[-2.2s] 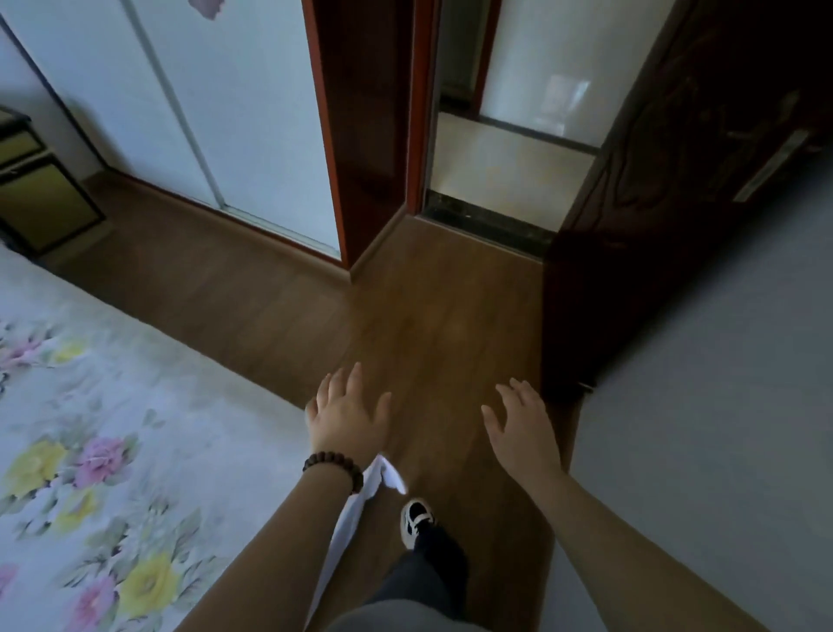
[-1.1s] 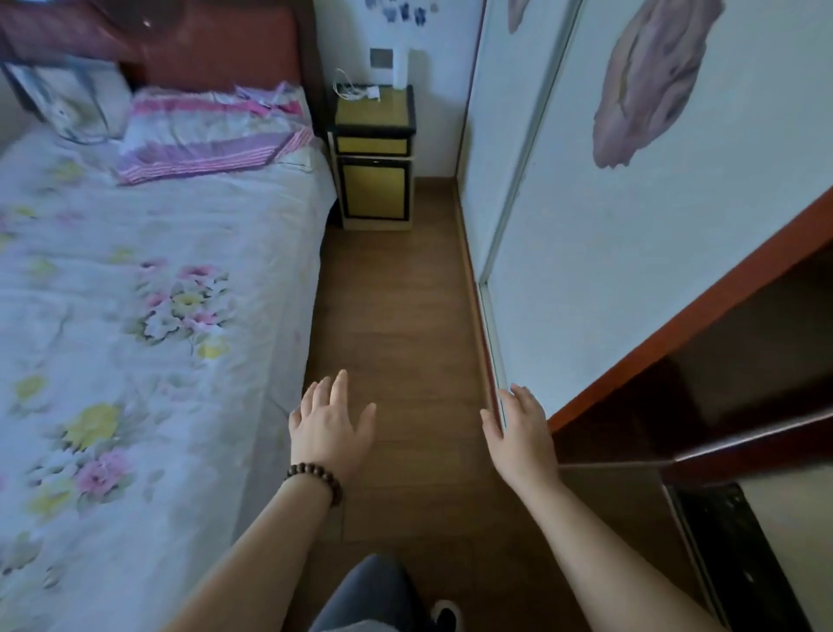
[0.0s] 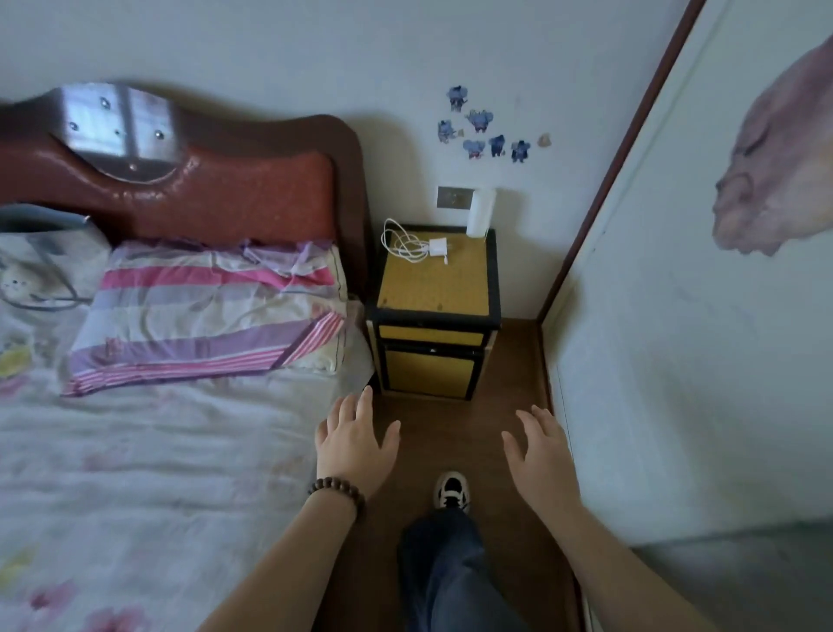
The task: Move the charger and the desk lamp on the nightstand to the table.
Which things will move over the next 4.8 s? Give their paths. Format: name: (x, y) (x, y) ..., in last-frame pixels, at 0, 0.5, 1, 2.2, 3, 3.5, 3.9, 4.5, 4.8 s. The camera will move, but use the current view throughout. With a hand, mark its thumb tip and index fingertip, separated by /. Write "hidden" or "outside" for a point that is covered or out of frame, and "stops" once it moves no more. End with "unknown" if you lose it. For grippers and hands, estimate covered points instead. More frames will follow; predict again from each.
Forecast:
white charger with cable: (431, 246) (431, 246) (431, 246) (436, 238) (425, 196) (361, 164) (270, 269) outside hidden
white folding desk lamp: (480, 212) (480, 212) (480, 212) (480, 212) (469, 188) (423, 147) (316, 225) outside hidden
left hand: (394, 419)/(364, 385) (410, 250)/(389, 235) (426, 253)/(431, 224) (447, 238)/(437, 229) (437, 197)/(423, 184) (382, 161)/(355, 145) (298, 248)/(251, 254) outside unknown
right hand: (506, 433)/(518, 412) (489, 244)/(499, 236) (474, 232)/(483, 229) (476, 231)/(496, 223) (452, 188)/(474, 174) (411, 151)/(425, 123) (320, 238)/(295, 200) outside unknown

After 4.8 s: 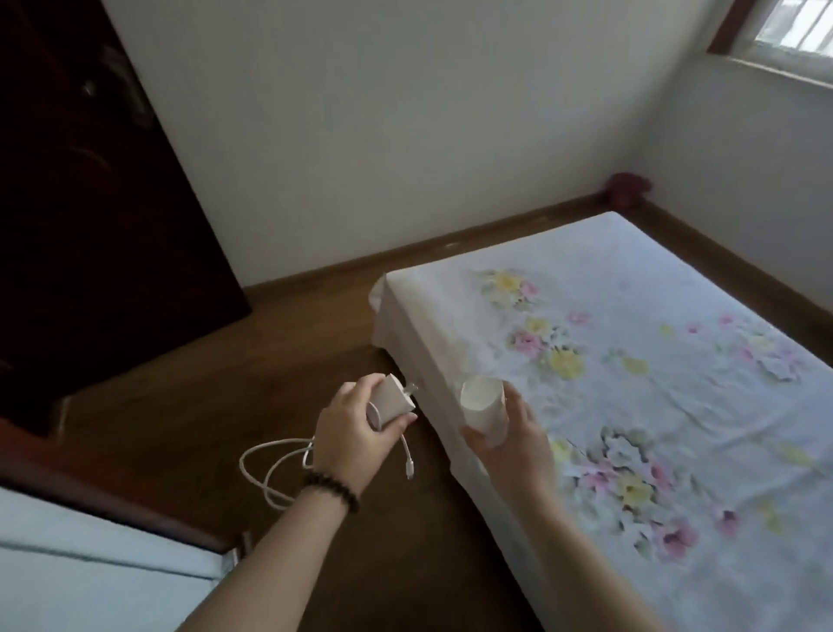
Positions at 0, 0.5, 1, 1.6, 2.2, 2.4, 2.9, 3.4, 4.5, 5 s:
white charger with cable: (387, 403) (324, 247) (320, 153) (360, 98) (473, 88) (508, 81) (587, 83) (670, 91) outside outside
white folding desk lamp: (484, 408) (395, 242) (374, 159) (392, 114) (493, 104) (527, 97) (604, 97) (680, 106) outside outside
left hand: (415, 417)/(386, 378) (343, 254)/(323, 235) (332, 158)/(316, 146) (366, 101)/(363, 94) (475, 91)/(478, 83) (510, 84)/(513, 76) (589, 84)/(593, 78) (671, 92)/(678, 87) outside outside
right hand: (459, 427)/(498, 379) (381, 251)/(405, 227) (363, 167)/(383, 148) (381, 119)/(405, 109) (484, 107)/(506, 103) (518, 99)/(541, 97) (596, 98)/(618, 99) (673, 107)/(697, 108) outside outside

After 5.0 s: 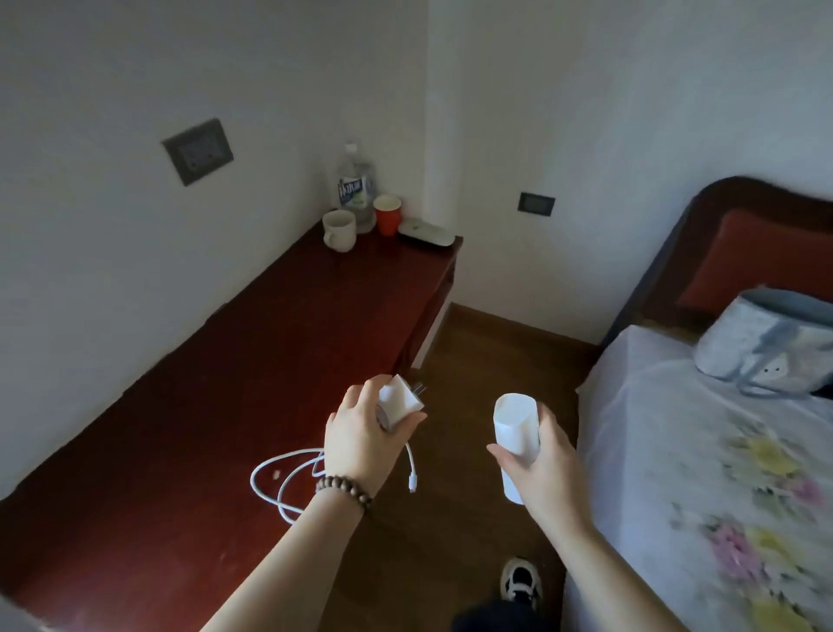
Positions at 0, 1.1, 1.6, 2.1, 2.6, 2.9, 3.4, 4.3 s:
white charger with cable: (396, 404) (314, 217) (297, 213) (289, 221) (259, 249) (260, 250) (250, 235) (250, 235)
white folding desk lamp: (517, 439) (320, 209) (292, 228) (290, 228) (291, 230) (291, 230) (287, 235) (280, 227)
left hand: (425, 411)/(391, 376) (316, 274)/(277, 271) (304, 277)/(263, 277) (297, 279)/(257, 280) (273, 286)/(244, 279) (287, 290)/(236, 281) (286, 314)/(233, 304) (277, 312)/(244, 307)
right hand: (487, 447)/(529, 403) (307, 222)/(310, 197) (283, 241)/(287, 216) (281, 243)/(286, 219) (282, 243)/(286, 217) (282, 242)/(289, 217) (285, 253)/(292, 232) (282, 247)/(299, 224)

